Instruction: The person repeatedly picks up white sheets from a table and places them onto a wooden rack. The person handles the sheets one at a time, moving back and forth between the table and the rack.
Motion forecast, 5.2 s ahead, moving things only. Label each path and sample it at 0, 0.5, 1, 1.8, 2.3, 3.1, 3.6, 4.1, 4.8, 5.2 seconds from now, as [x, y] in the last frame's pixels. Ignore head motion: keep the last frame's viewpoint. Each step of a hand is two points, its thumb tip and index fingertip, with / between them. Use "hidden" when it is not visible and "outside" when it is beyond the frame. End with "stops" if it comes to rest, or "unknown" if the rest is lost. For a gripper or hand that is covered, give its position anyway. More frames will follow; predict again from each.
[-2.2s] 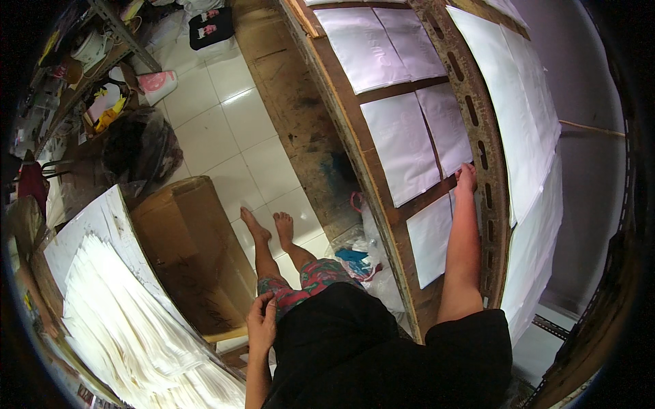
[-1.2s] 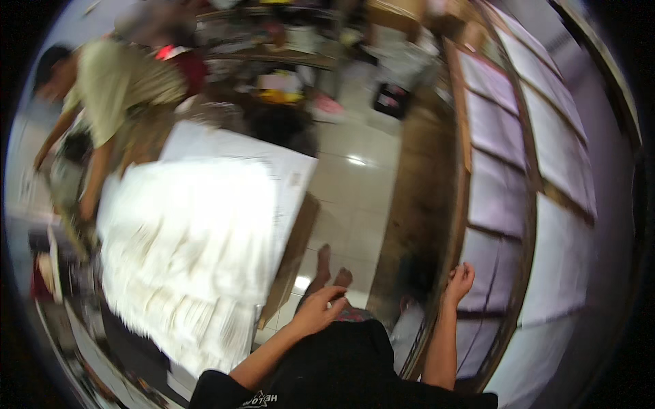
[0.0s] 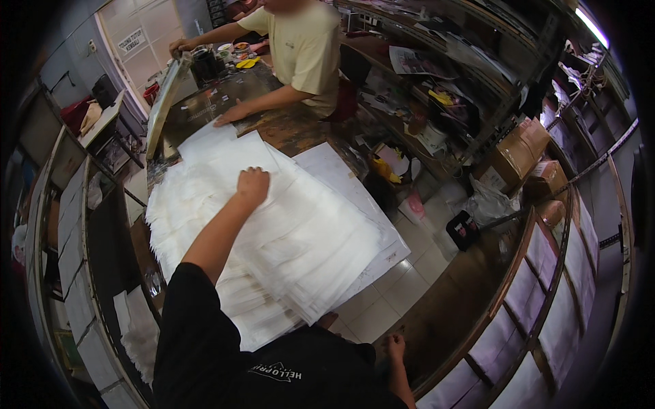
white printed sheet: [244, 155] [253, 160] [414, 260] [464, 370] [446, 391] stops
left hand: [260, 185]/[261, 180] [235, 177]/[236, 177] [377, 282]/[379, 281] [365, 355]/[365, 349] [344, 355]/[347, 349] [338, 350]/[338, 343] [338, 349]/[339, 342] [338, 351]/[338, 345] [303, 227]/[296, 218] [277, 192]/[276, 193]
right hand: [390, 334]/[390, 334] [379, 341]/[378, 341] [395, 319]/[410, 306] [440, 394]/[443, 398] outside outside [413, 399]/[418, 399] [415, 400]/[420, 400] [384, 340]/[389, 340] [378, 340]/[384, 340]

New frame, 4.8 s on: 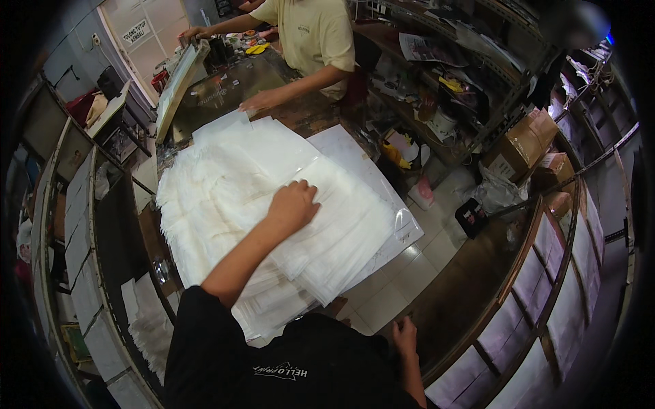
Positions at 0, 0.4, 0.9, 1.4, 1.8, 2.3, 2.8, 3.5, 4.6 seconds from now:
white printed sheet: [281, 146] [276, 143] [413, 253] [393, 380] outside outside outside outside outside
left hand: [317, 206]/[310, 197] [288, 173]/[287, 174] [375, 272]/[374, 270] [348, 397]/[348, 390] [298, 379]/[298, 373] [275, 370]/[276, 364] [274, 369]/[275, 363] [274, 367]/[273, 361] [315, 371]/[323, 362]
right hand: [394, 324]/[399, 324] [388, 324]/[394, 324] [389, 313]/[402, 298] [380, 389]/[381, 387] outside outside outside outside outside

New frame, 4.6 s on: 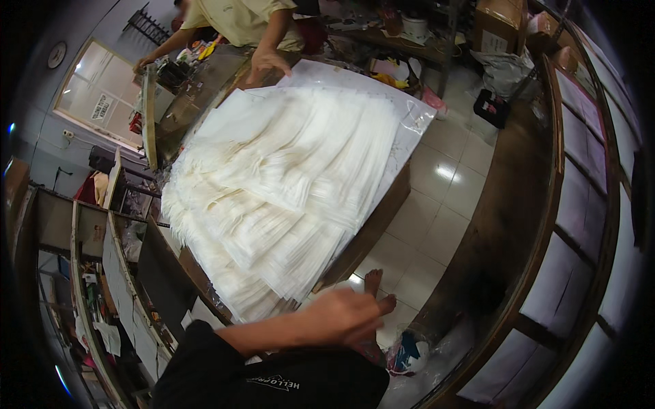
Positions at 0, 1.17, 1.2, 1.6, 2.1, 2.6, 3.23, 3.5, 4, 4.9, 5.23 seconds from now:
white printed sheet: [532, 378] [510, 386] [511, 385] [508, 385] [517, 380] stops
white printed sheet: [233, 115] [325, 95] [332, 94] [438, 202] [460, 325] [507, 351] [495, 363] [495, 360] [494, 366] [505, 366] [505, 366]
left hand: [374, 327]/[380, 311] [307, 110]/[299, 109] [314, 111]/[307, 110] [397, 235]/[401, 227] [424, 344]/[425, 342] [418, 372]/[424, 363] [384, 341]/[386, 334] [381, 339]/[382, 332] [379, 335]/[381, 328] [284, 195]/[277, 173] [287, 213]/[286, 193]
right hand: [517, 371]/[519, 372] outside outside outside [441, 330]/[445, 329] [488, 390]/[489, 389] [469, 390]/[468, 395] [472, 386]/[472, 392] [471, 391]/[471, 395] [492, 365]/[490, 370] [441, 333]/[443, 332]

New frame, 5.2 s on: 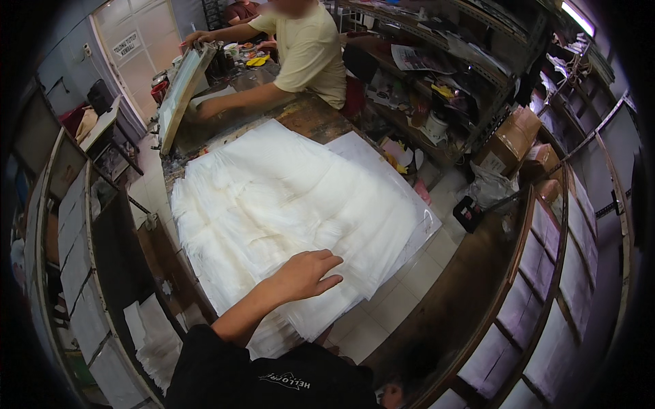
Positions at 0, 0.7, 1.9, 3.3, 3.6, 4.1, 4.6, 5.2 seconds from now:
white printed sheet: [212, 98] [212, 98] [364, 162] outside outside outside outside [251, 383]
left hand: [338, 277]/[338, 260] [332, 190]/[326, 181] [351, 174]/[348, 169] [372, 402]/[383, 406] [358, 396]/[368, 408] [343, 380]/[354, 395] [275, 324]/[290, 335] [224, 274]/[237, 278]
right hand: [388, 383]/[389, 383] [400, 364]/[399, 366] [354, 389]/[353, 390] outside outside outside outside [276, 396]/[276, 395]

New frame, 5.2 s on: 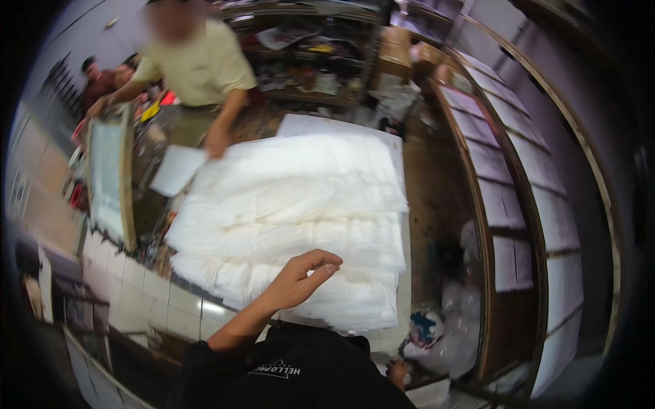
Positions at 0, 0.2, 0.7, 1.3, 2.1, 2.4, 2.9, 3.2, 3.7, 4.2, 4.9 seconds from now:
white printed sheet: [382, 363] [402, 349] [399, 347] [384, 351] [563, 381] hidden hidden hidden hidden hidden hidden
white printed sheet: [178, 170] [178, 170] [255, 158] [289, 145] [473, 316] [468, 367] [456, 396] [449, 393] [445, 390] [481, 389] [431, 339]
left hand: [331, 268]/[338, 264] [303, 253]/[305, 244] [285, 181]/[277, 176] [282, 169]/[280, 167] [441, 308]/[445, 300] [446, 342]/[451, 338] [443, 371]/[447, 369] [437, 371]/[441, 369] [430, 372]/[434, 369] [442, 386]/[451, 382] [313, 266]/[314, 247]
right hand: [399, 359]/[396, 359] [407, 348]/[405, 348] [404, 355]/[405, 356] [403, 351]/[402, 351] [568, 349]/[572, 335] unknown

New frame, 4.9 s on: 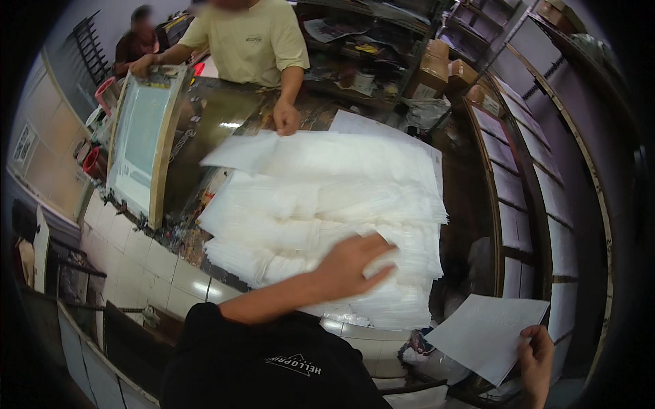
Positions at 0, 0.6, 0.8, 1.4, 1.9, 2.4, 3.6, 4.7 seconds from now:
white printed sheet: [485, 334] [471, 359] [493, 357] hidden hidden hidden hidden hidden
white printed sheet: [244, 152] [318, 149] [330, 152] [465, 218] [486, 329] [477, 356] hidden hidden
left hand: [391, 267]/[396, 250] [343, 189]/[332, 185] [313, 184]/[317, 171] [414, 217]/[425, 207] [438, 304]/[452, 303] [433, 327]/[446, 327] [408, 389]/[425, 389] [369, 387]/[383, 387]
right hand: [523, 348]/[525, 337] [505, 369]/[516, 357] [507, 366]/[516, 353] unknown

